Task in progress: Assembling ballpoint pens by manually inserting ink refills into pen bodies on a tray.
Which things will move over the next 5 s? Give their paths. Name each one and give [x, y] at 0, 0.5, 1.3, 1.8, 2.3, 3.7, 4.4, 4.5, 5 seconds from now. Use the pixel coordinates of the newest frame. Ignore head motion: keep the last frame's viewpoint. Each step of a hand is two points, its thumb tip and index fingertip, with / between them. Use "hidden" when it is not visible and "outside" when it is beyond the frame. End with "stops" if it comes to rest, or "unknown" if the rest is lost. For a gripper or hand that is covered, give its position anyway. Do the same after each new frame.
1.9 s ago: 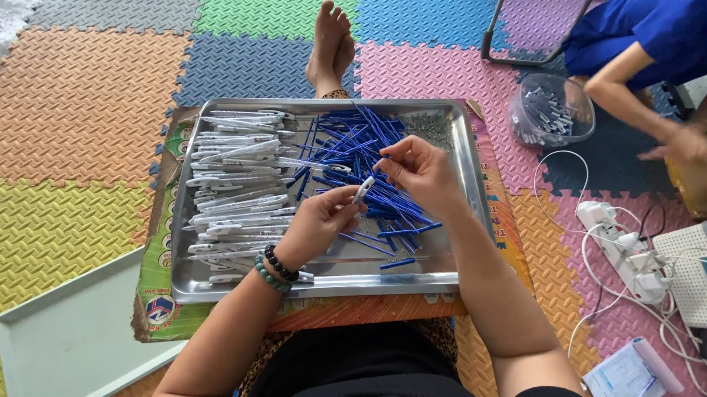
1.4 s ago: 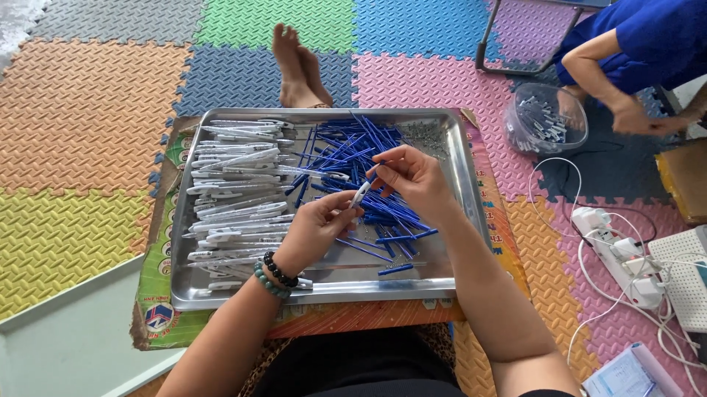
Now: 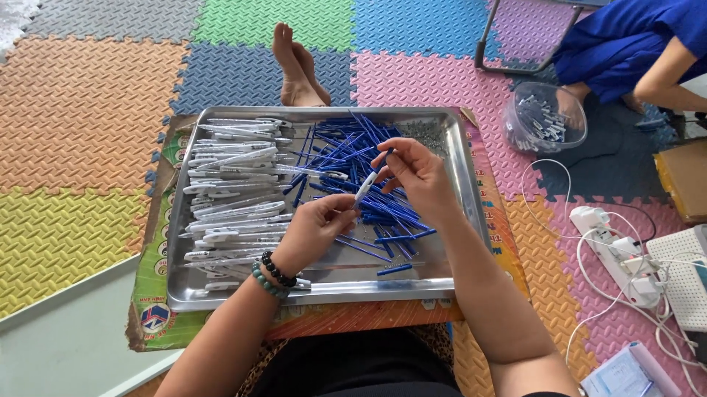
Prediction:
right hand: [390, 156]/[381, 147] [379, 148]/[372, 138] [379, 158]/[367, 159] [376, 167]/[376, 188] [377, 168]/[380, 191] [376, 170]/[369, 175] [378, 170]/[381, 171] [376, 169]/[381, 168] [378, 165]/[380, 167]

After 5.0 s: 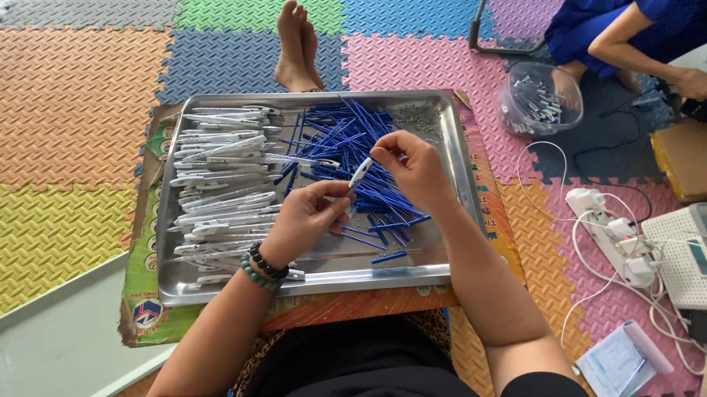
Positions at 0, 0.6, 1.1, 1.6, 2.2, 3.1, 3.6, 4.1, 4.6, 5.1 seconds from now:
white pen body: [358, 174] [59, 212] [112, 211] [139, 218] [12, 283] [79, 307] [117, 320] stops
white pen body: hidden hidden hidden hidden hidden hidden hidden [362, 198] [360, 197] [322, 178]
left hand: [346, 205]/[350, 187] [88, 243]/[66, 221] [154, 229]/[95, 181] [183, 221]/[124, 172] outside [119, 259]/[119, 244] [238, 247]/[241, 240] [358, 212]/[365, 178] [355, 212]/[362, 176] [324, 185]/[313, 144]
right hand: [373, 151]/[374, 154] [363, 189]/[360, 184] [367, 216]/[355, 205] [369, 215]/[353, 202] [368, 220]/[354, 211] [358, 185]/[348, 172] [367, 172]/[362, 162] [385, 148]/[392, 144] [372, 165]/[374, 160] [365, 171]/[362, 169]

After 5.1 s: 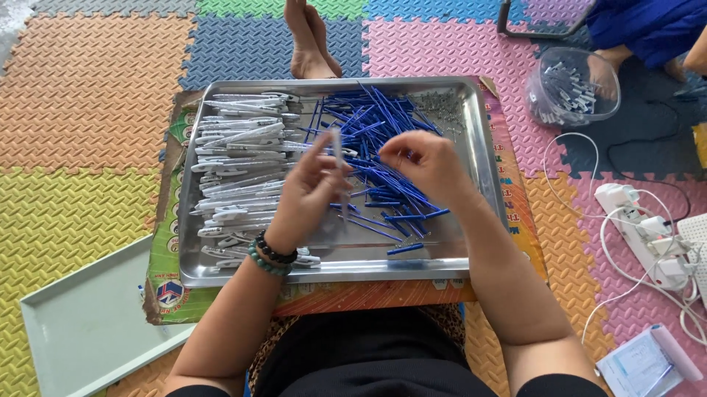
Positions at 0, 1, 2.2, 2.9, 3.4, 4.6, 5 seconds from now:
white pen body: [339, 165] [368, 193] [364, 186] [351, 184] [359, 186] [370, 185] [372, 182]
short blue pen insert: hidden hidden hidden hidden [380, 158] [395, 144] [391, 151]
left hand: [340, 173]/[331, 131] [363, 209]/[372, 170] [359, 201]/[367, 156] [351, 191]/[346, 138] [358, 203]/[361, 153] [362, 204]/[372, 168] [362, 204]/[374, 169]
right hand: [382, 160]/[379, 157] [451, 106]/[443, 112] [386, 153]/[384, 154] [392, 165]/[391, 160] [381, 161]/[378, 157] [398, 138]/[393, 126] [396, 142]/[393, 133]

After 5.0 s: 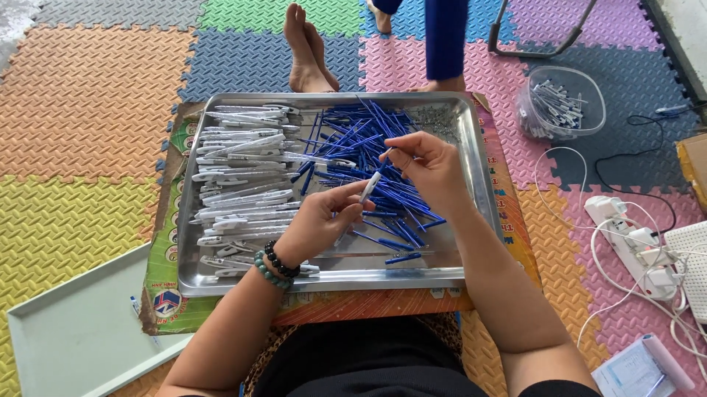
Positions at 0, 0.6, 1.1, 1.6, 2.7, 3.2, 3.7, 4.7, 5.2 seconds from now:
white pen body: [367, 191] [365, 188] [366, 190] [344, 180] [322, 178] [325, 175] [54, 274] hidden hidden
left hand: [357, 212]/[369, 179] [354, 208]/[366, 181] [355, 208]/[369, 184] [342, 198]/[341, 154] [331, 190]/[335, 159] [333, 190]/[337, 159] [20, 263]/[50, 269] [160, 181]/[147, 162] [311, 169]/[317, 153]
right hand: [390, 152]/[387, 144] [386, 160]/[379, 157] [383, 167]/[376, 164] [418, 140]/[419, 112] [377, 233]/[381, 224] [374, 229]/[378, 224] [375, 200]/[361, 176] [381, 206]/[374, 198] [383, 199]/[379, 194]

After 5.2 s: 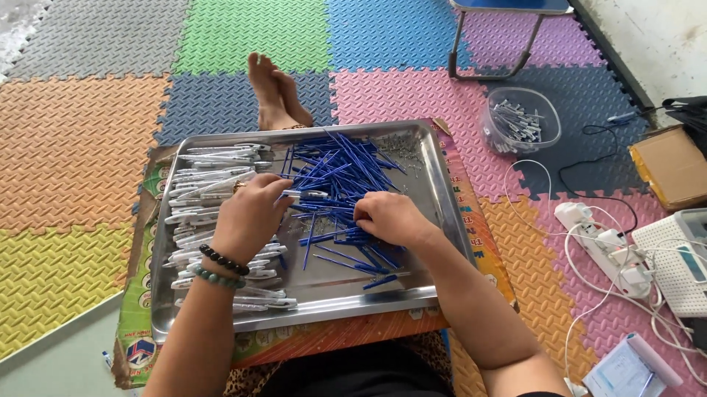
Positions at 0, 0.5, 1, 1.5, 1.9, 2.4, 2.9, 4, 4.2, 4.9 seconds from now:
white pen body: [305, 194] [305, 194] [308, 203] [344, 197] [345, 204] [345, 206] [327, 204] [338, 213] [337, 217] [323, 211]
blue ink refill: hidden hidden hidden hidden hidden hidden hidden [377, 148] [367, 158] hidden
left hand: [287, 198]/[291, 183] [245, 216]/[249, 212] [291, 199]/[298, 198] [340, 216]/[349, 184] [342, 228]/[347, 192] [341, 229]/[346, 195] [331, 220]/[331, 183] [339, 228]/[349, 204] [340, 229]/[350, 204] [331, 220]/[336, 190]
right hand: [360, 221]/[356, 216] [359, 210]/[350, 205] [360, 202]/[352, 196] [368, 172]/[369, 162] [361, 182]/[361, 174] [361, 183]/[362, 177] [375, 169]/[374, 162] [369, 167]/[376, 148] [362, 178]/[368, 157] [411, 185]/[411, 183]

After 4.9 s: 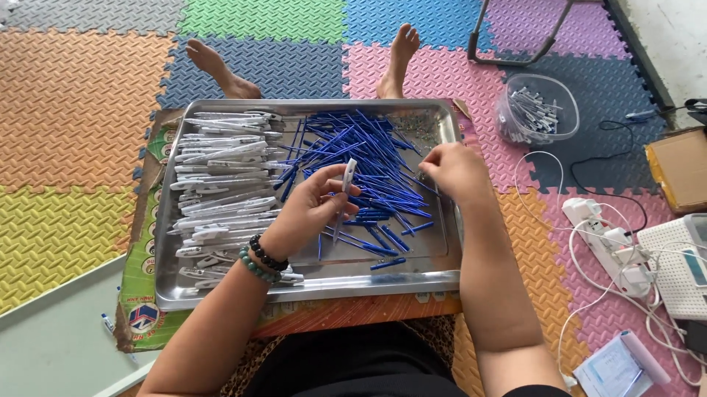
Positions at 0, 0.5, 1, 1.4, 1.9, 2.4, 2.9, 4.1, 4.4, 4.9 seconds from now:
white pen body: [346, 185] [339, 181] [341, 181] [341, 182] [351, 188] [356, 191] [359, 187] [360, 179] stops
short blue pen insert: hidden hidden hidden [357, 172] [383, 148] [377, 157] [377, 156] [382, 155] [378, 158] [378, 160]
left hand: [344, 197]/[351, 167] [341, 195]/[348, 166] [339, 194]/[345, 167] [340, 193]/[347, 167] [346, 202]/[356, 177] [349, 207]/[359, 181] [349, 208]/[361, 181] [348, 207]/[355, 189] stops
right hand: [425, 169]/[425, 167] [407, 175]/[408, 170] [378, 178]/[380, 173] [371, 178]/[362, 165] [384, 153]/[388, 129] [380, 156]/[388, 137] [378, 157]/[383, 140] [390, 150]/[389, 140] [386, 153]/[383, 144] [382, 156]/[377, 154]

